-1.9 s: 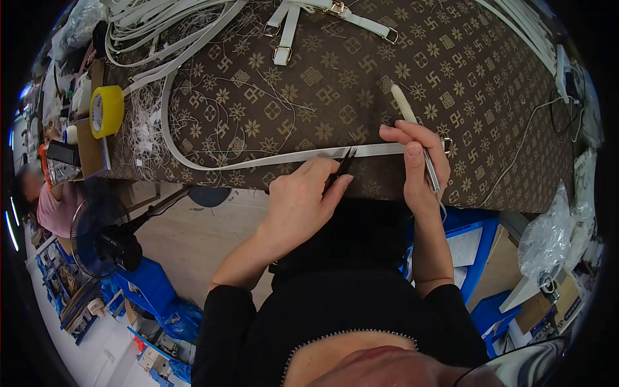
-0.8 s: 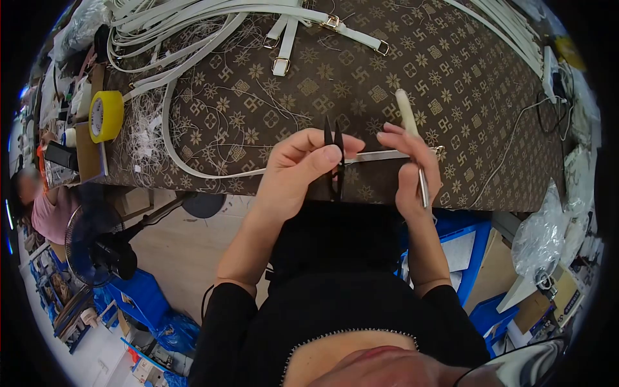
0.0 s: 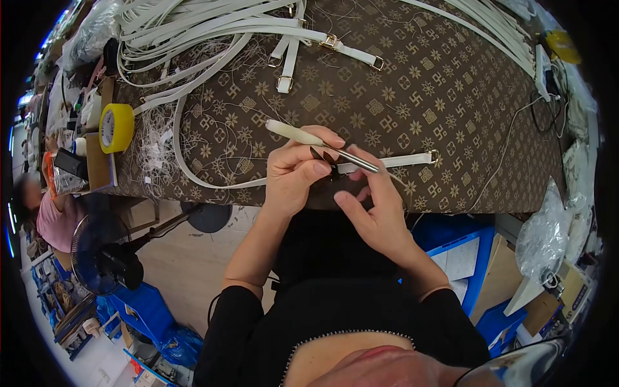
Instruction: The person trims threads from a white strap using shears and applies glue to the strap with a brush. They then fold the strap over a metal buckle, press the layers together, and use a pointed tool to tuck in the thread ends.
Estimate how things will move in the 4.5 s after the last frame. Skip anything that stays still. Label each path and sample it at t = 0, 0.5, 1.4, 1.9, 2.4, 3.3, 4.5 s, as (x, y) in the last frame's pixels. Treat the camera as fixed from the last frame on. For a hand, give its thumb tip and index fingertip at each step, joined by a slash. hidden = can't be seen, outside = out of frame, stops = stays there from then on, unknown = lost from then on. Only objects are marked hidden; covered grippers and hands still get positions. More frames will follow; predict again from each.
black thread snips: (329, 164) (424, 164) (384, 174) (383, 174) (381, 174) (376, 173) (382, 167)
corded pointed tool with cream grip and metal shaft: (319, 145) (311, 162) (327, 159) (328, 159) (328, 159) (324, 157) (324, 156)
left hand: (325, 168)/(333, 160) (335, 184)/(341, 167) (327, 182)/(343, 176) stops
right hand: (340, 193)/(345, 171) (411, 179)/(409, 166) (385, 176)/(385, 163) (385, 177)/(385, 166) (383, 178)/(383, 166) (378, 176)/(376, 164) (389, 166)/(387, 154)

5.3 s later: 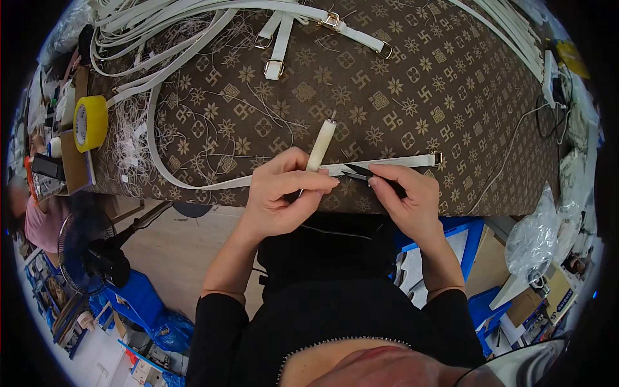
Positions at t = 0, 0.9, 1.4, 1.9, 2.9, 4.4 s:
black thread snips: (372, 178) (383, 175) (382, 174) (382, 174) (379, 184) (368, 192)
right hand: (375, 180)/(373, 167) (385, 177)/(384, 164) (384, 176)/(385, 164) (383, 175)/(383, 163) (366, 189)/(379, 173) (354, 183)/(355, 160)

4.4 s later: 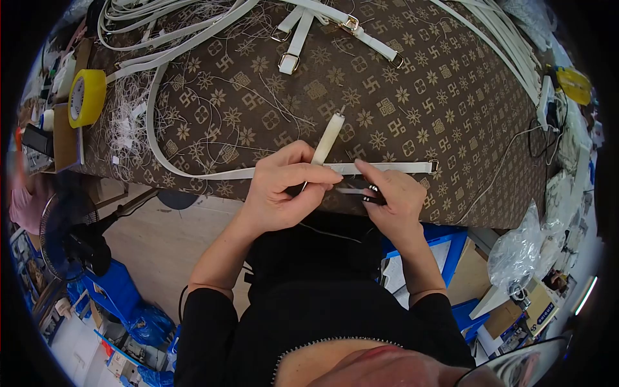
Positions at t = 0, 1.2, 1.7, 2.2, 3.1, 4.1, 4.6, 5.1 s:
white strap with metal buckles: (234, 175) (234, 173) (233, 173) (231, 177) (238, 190) (238, 190) (237, 190) (233, 187)
black thread snips: (368, 193) (389, 183) (427, 177) (384, 178) (399, 187) stops
corded pointed tool with cream grip and metal shaft: (321, 153) (320, 147) (320, 146) (300, 149) (310, 173) (311, 175) (313, 178) (317, 175)
left hand: (318, 182)/(337, 176) (317, 178)/(336, 170) (319, 178)/(336, 171) (309, 175)/(323, 169) (311, 196)/(330, 188) (313, 196)/(331, 190) (312, 198)/(331, 191) (314, 201)/(331, 195)
right hand: (354, 184)/(360, 162) (377, 176)/(376, 157) (397, 169)/(401, 160) (381, 182)/(387, 169) (394, 189)/(396, 173) (395, 190)/(398, 172) (394, 189)/(398, 172) (400, 191)/(397, 175)

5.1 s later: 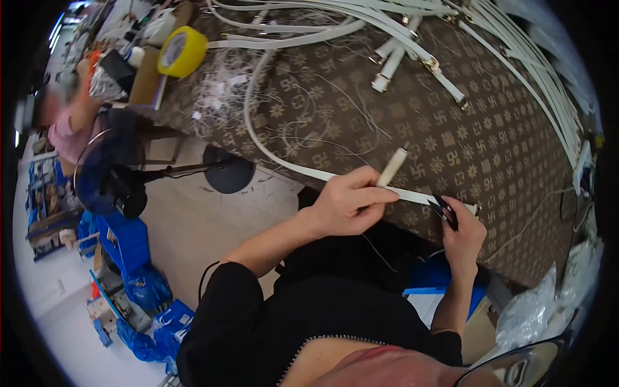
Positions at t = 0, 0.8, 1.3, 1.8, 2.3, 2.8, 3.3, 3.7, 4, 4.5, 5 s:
white strap with metal buckles: (308, 171) (465, 176) (459, 193) (451, 177) (448, 176) (440, 182) (437, 184) (429, 182) (415, 178) (423, 184) (419, 185)
black thread snips: (445, 212) (527, 202) (470, 192) (468, 180) (466, 182) (432, 210) (458, 192) (417, 178) (425, 174) (404, 168) (394, 168)
corded pointed tool with cream grip and metal shaft: (386, 177) (344, 133) (384, 136) (395, 137) (387, 138) (383, 152) (370, 151) (366, 146) (367, 145) (357, 138) (351, 134)
left hand: (376, 199)/(393, 196) (350, 153)/(365, 146) (381, 153)/(403, 150) (388, 153)/(407, 150) (378, 157)/(397, 151) (372, 169)/(393, 165) (365, 173)/(384, 167) (363, 169)/(376, 161) (364, 169)/(376, 160) (361, 159)/(371, 152) (355, 155)/(364, 148)
right hand: (444, 216)/(446, 199) (515, 194)/(525, 182) (463, 197)/(464, 194) (460, 183)/(470, 180) (459, 185)/(466, 178) (446, 206)/(441, 187) (445, 190)/(447, 176) (409, 180)/(413, 169) (414, 175)/(419, 165) (391, 178)/(397, 161) (392, 173)/(397, 162)

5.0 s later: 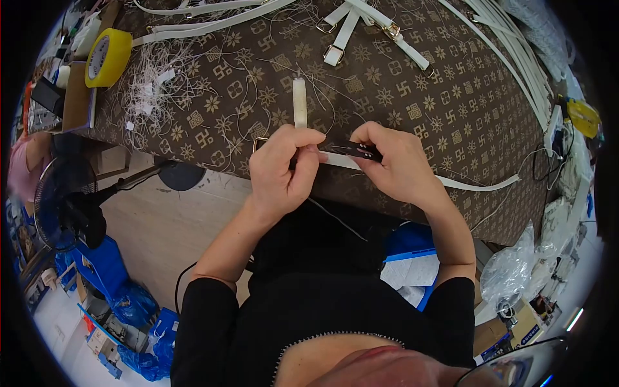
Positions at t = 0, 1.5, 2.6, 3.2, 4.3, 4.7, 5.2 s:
white strap with metal buckles: (387, 169) (413, 123) (423, 135) (422, 136) (388, 116) stops
black thread snips: (356, 151) (432, 178) (418, 157) (414, 165) (443, 128) (67, 37) (89, 54)
corded pointed tool with cream grip and metal shaft: (301, 121) (367, 104) (390, 115) (398, 119) (280, 77) (291, 97) (303, 122)
left hand: (308, 144)/(318, 136) (391, 122)/(389, 120) (400, 148)/(398, 146) (406, 157)/(406, 153) (301, 93)/(305, 77) (319, 90)/(320, 74) (310, 85)/(311, 67)
right hand: (354, 158)/(358, 144) (408, 167)/(407, 154) (392, 155)/(391, 151) (392, 161)/(392, 159) (426, 128)/(416, 103) (58, 71)/(69, 50) (56, 64)/(61, 42)

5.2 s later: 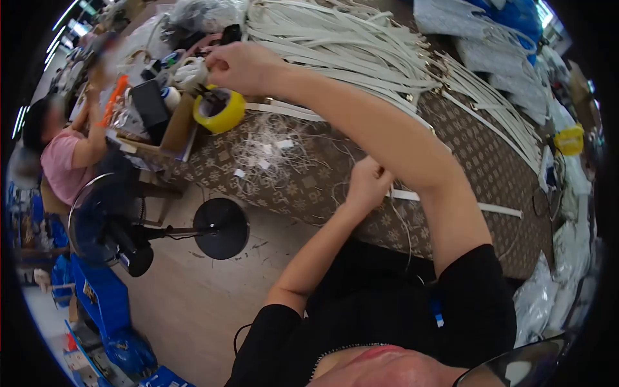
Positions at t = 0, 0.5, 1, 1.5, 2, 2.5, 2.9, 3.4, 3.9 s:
white strap with metal buckles: (411, 196) (411, 196) (411, 196) (411, 196) (410, 203) (342, 199) (330, 210) (331, 224) (329, 232)
corded pointed tool with cream grip and metal shaft: (391, 189) (429, 175) (448, 186) (471, 224) (525, 234) (522, 231) (480, 213) (468, 223) (461, 229)
left hand: (396, 166)/(396, 156) (435, 192)/(439, 185) (455, 204)/(459, 187) (475, 233)/(472, 215) (452, 217)/(461, 203) (349, 178)/(360, 170) (428, 204)/(436, 192) (427, 205)/(431, 200) (426, 204)/(432, 199)
right hand: (215, 81)/(215, 63) (457, 181)/(454, 172) (451, 275)/(451, 252) (454, 245)/(477, 224) (534, 259)/(530, 229) (532, 238)/(525, 227) (477, 213)/(474, 201) (451, 219)/(455, 209) (443, 221)/(449, 214)

